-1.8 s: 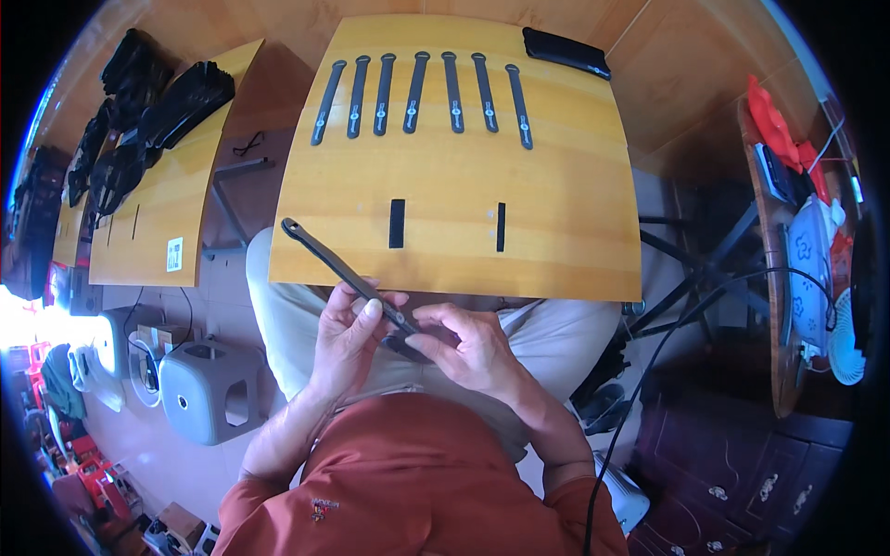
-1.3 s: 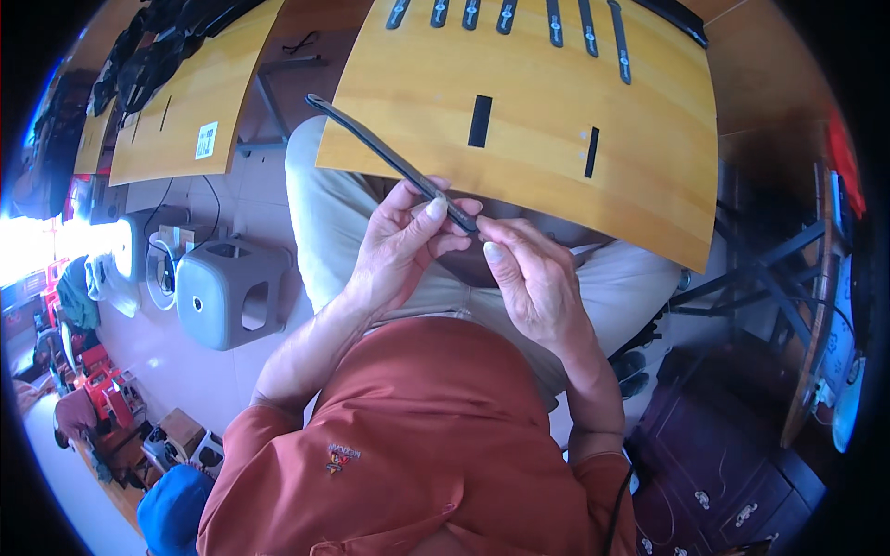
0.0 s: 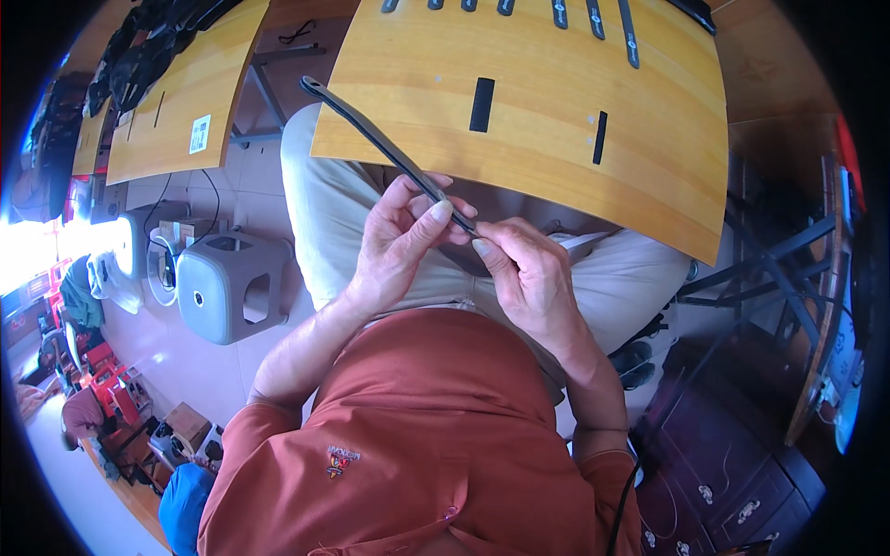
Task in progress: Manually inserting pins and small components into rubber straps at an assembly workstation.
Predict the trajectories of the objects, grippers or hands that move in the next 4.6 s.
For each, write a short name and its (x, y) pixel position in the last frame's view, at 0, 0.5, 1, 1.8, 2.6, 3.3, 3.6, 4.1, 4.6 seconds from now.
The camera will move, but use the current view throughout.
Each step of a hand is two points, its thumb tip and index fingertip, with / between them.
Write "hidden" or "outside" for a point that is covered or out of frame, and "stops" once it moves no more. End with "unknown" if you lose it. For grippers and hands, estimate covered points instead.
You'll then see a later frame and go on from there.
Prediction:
dark gray strap with white logo: (391, 150) (394, 156) (394, 163) (394, 178) (379, 187) (379, 231) (385, 234) (380, 203) (385, 184)
left hand: (438, 204)/(447, 179) (445, 216)/(446, 193) (445, 226)/(442, 201) (449, 228)/(449, 204) (446, 227)/(443, 205) (448, 246)/(448, 231) (448, 242)/(452, 228) (447, 236)/(451, 220) (445, 228)/(447, 203)
right hand: (482, 241)/(481, 228) (474, 251)/(471, 240) (471, 257)/(467, 241) (479, 255)/(483, 243) (472, 247)/(473, 228) (466, 255)/(472, 248) (467, 246)/(471, 241) (466, 249)/(469, 232) (469, 245)/(469, 229)

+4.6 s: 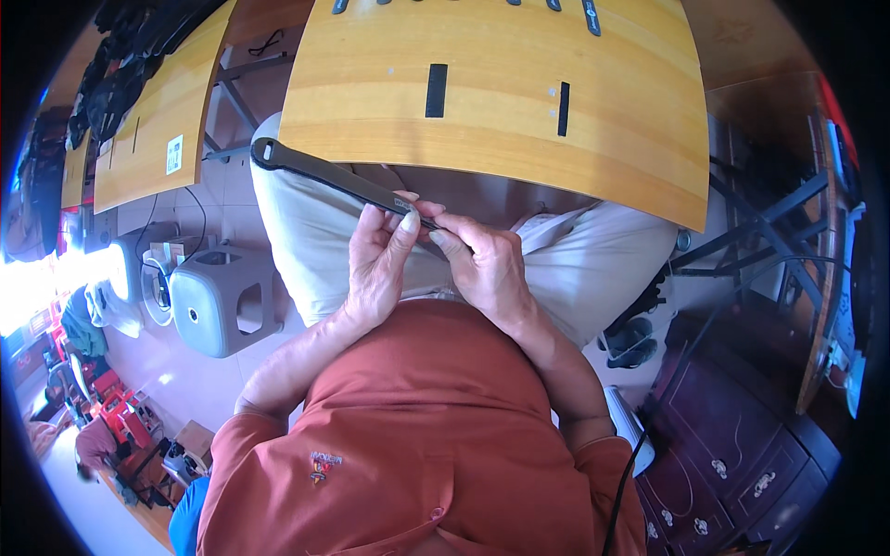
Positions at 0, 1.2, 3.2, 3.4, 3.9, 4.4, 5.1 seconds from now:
dark gray strap with white logo: (348, 182) (399, 144) (404, 129) (394, 147) (367, 181) (342, 210) (338, 203)
left hand: (411, 219)/(412, 194) (439, 237)/(445, 220) (436, 229)/(452, 216) (430, 242)/(444, 231) (429, 264)/(434, 263) (431, 276)/(428, 270) (410, 288)/(413, 296)
right hand: (439, 234)/(438, 218) (450, 237)/(446, 230) (454, 233)/(458, 222) (450, 246)/(454, 233) (438, 271)/(445, 250) (436, 265)/(440, 255) (426, 283)/(423, 281)

